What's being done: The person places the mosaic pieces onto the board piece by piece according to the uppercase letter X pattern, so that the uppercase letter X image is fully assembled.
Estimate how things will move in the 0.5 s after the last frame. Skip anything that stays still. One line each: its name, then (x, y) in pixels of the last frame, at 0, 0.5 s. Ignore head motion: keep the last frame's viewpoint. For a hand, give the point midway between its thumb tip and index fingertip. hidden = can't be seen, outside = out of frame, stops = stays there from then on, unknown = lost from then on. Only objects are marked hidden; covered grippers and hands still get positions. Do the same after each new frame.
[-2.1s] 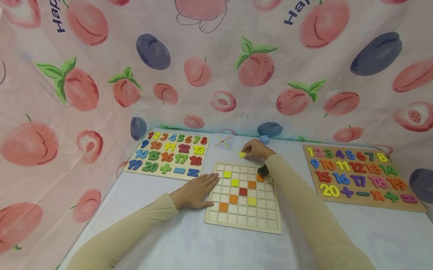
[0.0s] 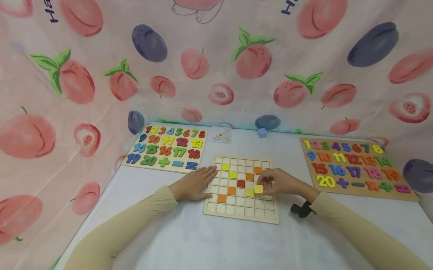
yellow square mosaic tile: (258, 189) (259, 203)
right hand: (260, 190) (262, 203)

